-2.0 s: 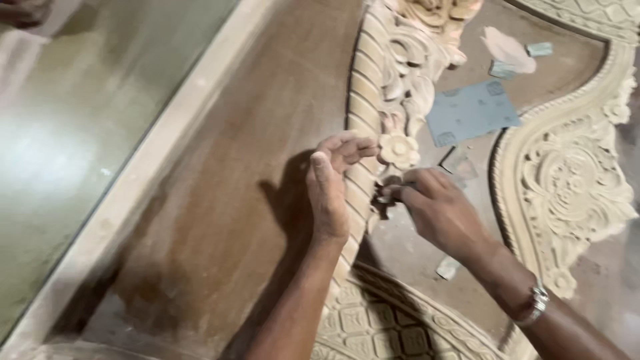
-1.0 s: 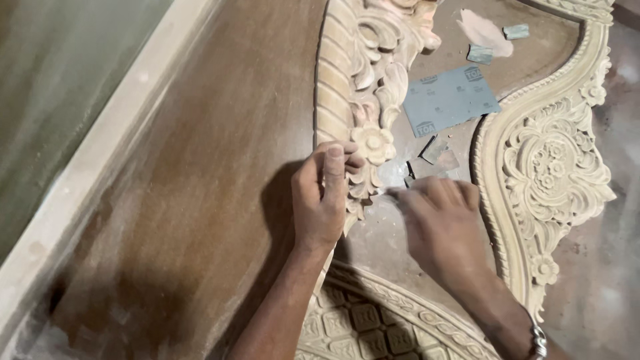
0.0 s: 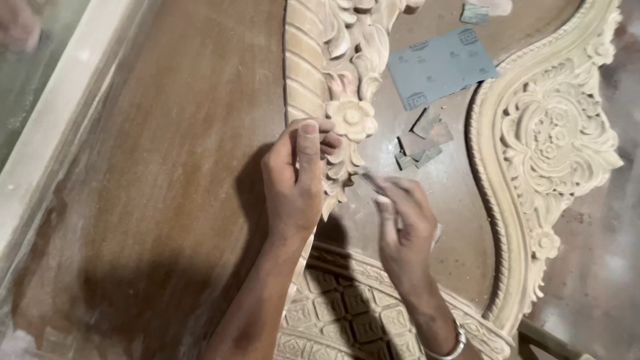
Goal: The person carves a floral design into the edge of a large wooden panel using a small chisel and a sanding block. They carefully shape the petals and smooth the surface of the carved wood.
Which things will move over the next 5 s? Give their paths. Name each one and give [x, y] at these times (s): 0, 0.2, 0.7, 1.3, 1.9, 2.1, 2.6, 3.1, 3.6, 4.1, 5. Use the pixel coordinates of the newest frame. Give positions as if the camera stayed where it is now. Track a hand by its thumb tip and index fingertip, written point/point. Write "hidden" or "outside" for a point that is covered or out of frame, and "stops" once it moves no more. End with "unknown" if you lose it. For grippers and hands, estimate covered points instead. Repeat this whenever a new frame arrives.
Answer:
small folded sandpaper piece: [369, 177] [363, 185] [351, 174] [383, 158] [349, 153] [356, 172] [349, 159] [356, 160] [357, 166] [347, 164] [353, 163]
left hand: [310, 128]/[331, 130] [310, 124]/[333, 129] [304, 120]/[331, 124] [307, 120]/[332, 125] [307, 125]/[326, 127] [308, 124]/[328, 129] [304, 123]/[327, 127] [304, 126]/[328, 131] [294, 122]/[323, 129] stops
right hand: [378, 195]/[375, 180] [361, 190]/[367, 170] [360, 179]/[362, 170] [380, 172]/[380, 163] [369, 172]/[366, 161] [360, 168]/[356, 156] [363, 171]/[363, 162] [367, 168]/[368, 165] [366, 170]/[367, 165] [353, 168]/[359, 164] [356, 168]/[361, 164]

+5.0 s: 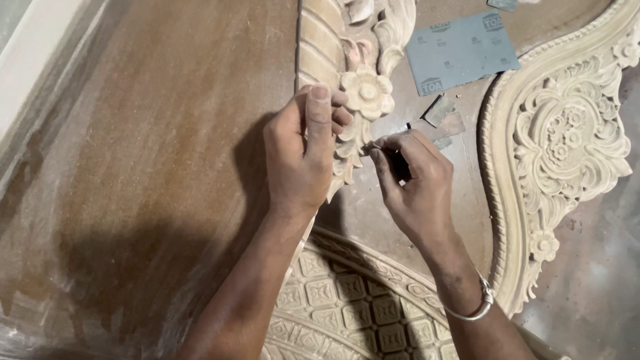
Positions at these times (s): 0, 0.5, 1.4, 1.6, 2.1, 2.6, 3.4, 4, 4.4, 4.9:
small folded sandpaper piece: [371, 147] [370, 175] [372, 174] [356, 192] [346, 173] [347, 171] [353, 164] hidden hidden hidden
left hand: [319, 93]/[343, 106] [317, 87]/[341, 103] [321, 95]/[337, 110] [319, 86]/[335, 102] [309, 91]/[335, 104] [301, 93]/[333, 104] [255, 108]/[323, 105] [315, 129]/[308, 113] [314, 144]/[305, 124] [317, 141]/[326, 114]
right hand: [374, 153]/[380, 149] [373, 161]/[368, 159] [366, 183]/[370, 179] [360, 179]/[366, 180] [346, 188]/[352, 183] [340, 188]/[339, 177] [349, 176]/[348, 172] [331, 176]/[329, 181] [355, 192]/[356, 193] [358, 191]/[365, 199]

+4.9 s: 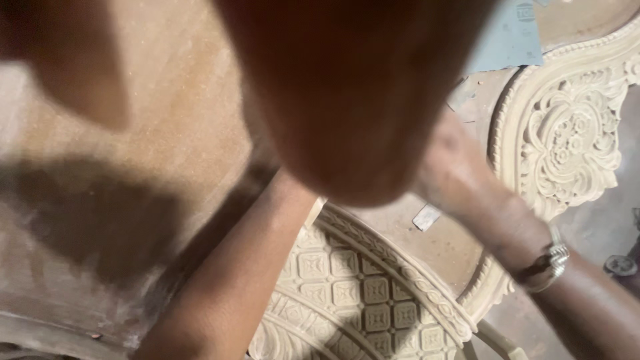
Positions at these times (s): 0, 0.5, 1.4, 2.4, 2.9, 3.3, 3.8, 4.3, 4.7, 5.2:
small folded sandpaper piece: hidden hidden hidden [420, 85] [407, 80] [396, 75] [384, 70] [401, 83] [384, 80] [381, 86]
left hand: [419, 58]/[413, 38] [365, 7]/[345, 2] outside/[410, 21] outside/[401, 10] outside outside outside outside outside/[375, 0] outside
right hand: [397, 145]/[401, 155] [408, 106]/[395, 98] [396, 114]/[403, 112] [410, 82]/[427, 78] [400, 75]/[420, 71] [397, 84]/[402, 73] [411, 70]/[420, 69] [407, 92]/[398, 87] [397, 102]/[389, 87] [381, 115]/[386, 101]

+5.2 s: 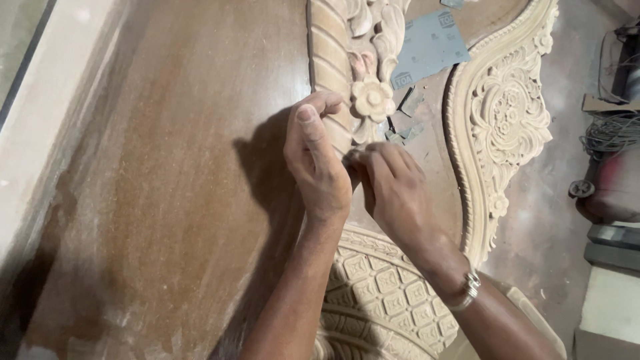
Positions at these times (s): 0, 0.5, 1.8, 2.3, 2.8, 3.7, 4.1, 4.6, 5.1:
small folded sandpaper piece: [355, 154] [382, 159] [359, 176] [364, 196] [369, 214] [407, 124] [409, 98] [412, 108] [389, 114]
left hand: [302, 119]/[336, 109] [299, 119]/[332, 110] [320, 110]/[350, 106] [322, 111]/[358, 107] [376, 129]/[381, 116] [386, 161]/[386, 122] [391, 122]/[392, 71] [378, 118]/[383, 75] [361, 103]/[381, 55]
right hand: [361, 176]/[362, 165] [374, 159]/[380, 152] [358, 179]/[367, 182] [362, 191]/[366, 187] [362, 206]/[367, 208] [410, 144]/[408, 136] [415, 120]/[412, 96] [405, 121]/[399, 101] [412, 109]/[394, 99]

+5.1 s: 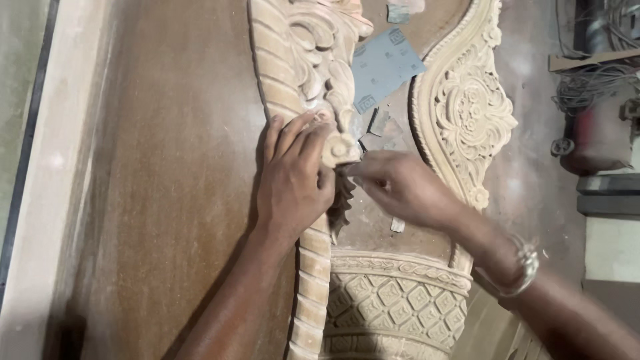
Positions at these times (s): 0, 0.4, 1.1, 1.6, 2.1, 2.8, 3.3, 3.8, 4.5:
small folded sandpaper piece: [346, 170] [349, 133] [342, 136] [351, 153] [353, 160] [333, 186] [333, 171] [339, 165] hidden
left hand: [319, 169]/[325, 126] [311, 159]/[317, 123] [305, 152]/[310, 111] [303, 154]/[309, 115] [292, 151]/[299, 110] [284, 145]/[290, 109] [293, 142]/[293, 107] [299, 149]/[300, 118] [310, 168]/[304, 164]
right hand: [365, 162]/[347, 156] [360, 169]/[363, 177] [361, 154]/[336, 134] [373, 163]/[352, 154] [365, 180]/[348, 158] [345, 194]/[330, 170] [367, 191]/[347, 178] [343, 181]/[341, 184] [380, 229]/[379, 227]

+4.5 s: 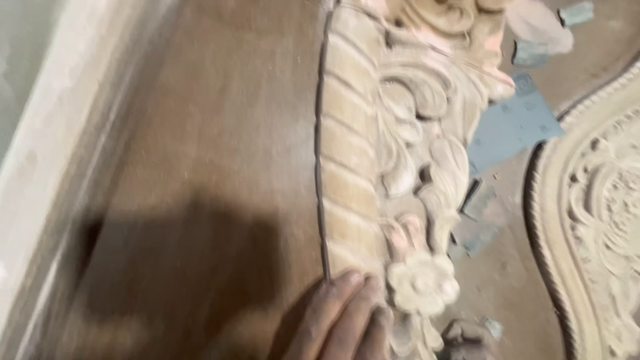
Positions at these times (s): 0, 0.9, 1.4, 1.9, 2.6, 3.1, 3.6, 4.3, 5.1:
small folded sandpaper piece: hidden [443, 309] [423, 284] [421, 285] [479, 335] [471, 347] [432, 330] [494, 341] [433, 317]
left hand: [389, 316]/[379, 306] [374, 351]/[384, 306] [381, 352]/[381, 313] [374, 349]/[381, 313] outside/[397, 314] [362, 339]/[347, 300] [369, 345]/[357, 297] [367, 337]/[359, 297] [367, 339]/[367, 300]
right hand: [448, 336]/[447, 331] [467, 326]/[461, 313] [435, 330]/[416, 316] [415, 311]/[417, 313] [470, 343]/[479, 333] [434, 311]/[450, 315] [409, 317]/[415, 302] [446, 309]/[462, 314] [448, 328]/[438, 328]

